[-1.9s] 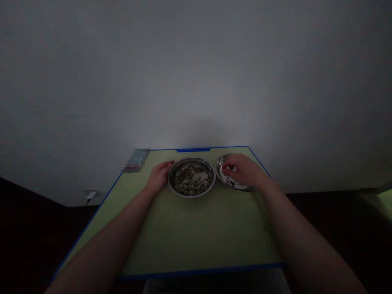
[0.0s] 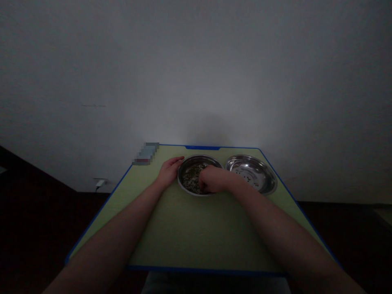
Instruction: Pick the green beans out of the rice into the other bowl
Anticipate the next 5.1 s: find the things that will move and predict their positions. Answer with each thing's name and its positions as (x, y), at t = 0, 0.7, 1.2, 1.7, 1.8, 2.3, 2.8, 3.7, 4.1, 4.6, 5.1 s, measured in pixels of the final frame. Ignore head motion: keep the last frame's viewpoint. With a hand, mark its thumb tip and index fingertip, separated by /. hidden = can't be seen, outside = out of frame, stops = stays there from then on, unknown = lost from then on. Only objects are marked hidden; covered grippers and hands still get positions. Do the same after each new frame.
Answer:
small green bean: hidden (204, 175) (246, 164) hidden hidden hidden hidden hidden hidden hidden hidden
small green bean: hidden hidden hidden hidden hidden hidden hidden hidden (202, 178) (232, 165) (242, 166)
right hand: (207, 189)/(202, 191) (209, 178)/(210, 180) (246, 165)/(247, 168) (249, 167)/(248, 167) (247, 166)/(245, 165) (211, 175)/(205, 172) (210, 188)/(205, 188) (205, 182)/(206, 184) (210, 179)/(205, 181) (231, 165)/(234, 171) (244, 168)/(243, 168)

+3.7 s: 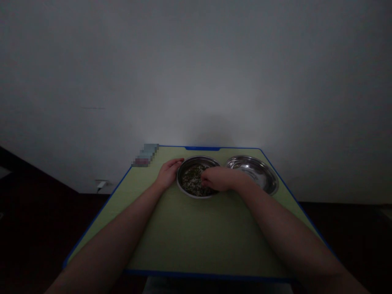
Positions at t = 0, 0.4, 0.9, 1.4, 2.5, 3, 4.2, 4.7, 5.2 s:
small green bean: hidden (202, 179) (231, 166) (242, 167) hidden hidden hidden hidden hidden
small green bean: hidden hidden hidden hidden hidden (208, 181) (244, 168) hidden hidden
right hand: (205, 184)/(206, 185) (210, 181)/(205, 182) (231, 166)/(234, 172) (244, 169)/(243, 169) (211, 190)/(209, 185) (216, 181)/(209, 184) (244, 168)/(245, 173) (247, 170)/(245, 171) (218, 182)/(214, 183)

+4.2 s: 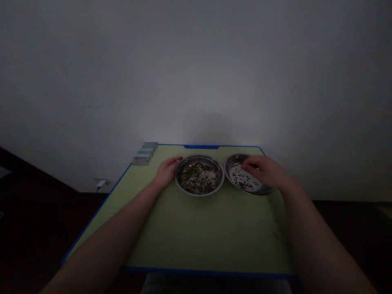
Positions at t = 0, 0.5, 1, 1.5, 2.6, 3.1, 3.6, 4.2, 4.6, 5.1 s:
small green bean: hidden hidden hidden hidden hidden (205, 180) (227, 166) (246, 164) hidden hidden
right hand: (242, 167)/(243, 171) (245, 168)/(243, 169) (216, 180)/(213, 182) (208, 187)/(205, 181) (211, 186)/(208, 182) (213, 180)/(205, 183) (228, 167)/(229, 173) (247, 164)/(247, 169) (251, 166)/(250, 166) (218, 178)/(215, 178)

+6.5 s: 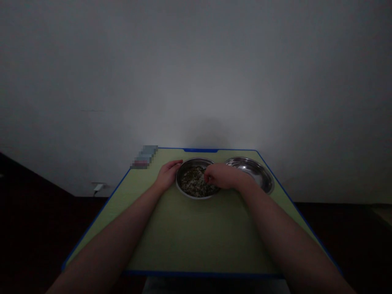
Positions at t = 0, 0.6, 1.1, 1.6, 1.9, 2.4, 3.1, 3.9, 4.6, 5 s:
small green bean: (206, 180) (232, 173) (242, 169) hidden hidden hidden hidden hidden hidden hidden
small green bean: hidden hidden hidden hidden hidden hidden (205, 178) (213, 177) (246, 169) hidden
right hand: (212, 182)/(206, 183) (232, 173)/(232, 174) (243, 168)/(243, 171) (249, 168)/(248, 169) (234, 170)/(233, 172) (211, 185)/(208, 181) (213, 180)/(208, 181) (219, 179)/(215, 181) (246, 168)/(248, 171) (251, 167)/(249, 168)

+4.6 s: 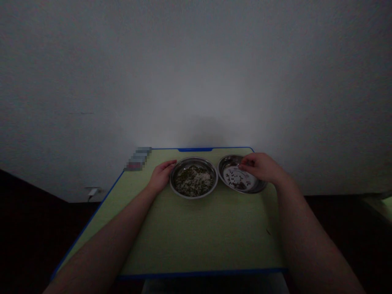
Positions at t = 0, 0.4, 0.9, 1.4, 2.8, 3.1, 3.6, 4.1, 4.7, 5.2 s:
small green bean: hidden hidden hidden hidden hidden hidden (188, 171) (198, 175) (230, 164) (239, 167)
right hand: (240, 166)/(242, 168) (244, 164)/(243, 166) (215, 175)/(213, 176) (204, 167)/(203, 167) (187, 175)/(185, 174) (188, 173)/(186, 174) (191, 172)/(188, 173) (199, 176)/(199, 176) (230, 164)/(234, 171) (239, 168)/(238, 169)

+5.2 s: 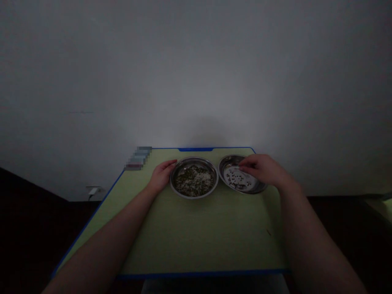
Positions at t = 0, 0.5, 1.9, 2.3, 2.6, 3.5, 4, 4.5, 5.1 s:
small green bean: hidden hidden hidden (197, 173) (208, 174) (236, 168) hidden hidden hidden
right hand: (240, 168)/(238, 169) (211, 175)/(208, 176) (189, 171)/(187, 172) (199, 176)/(198, 177) (209, 176)/(211, 177) (236, 168)/(238, 173) (209, 183)/(206, 182) (203, 183)/(201, 182) (207, 183)/(203, 185)

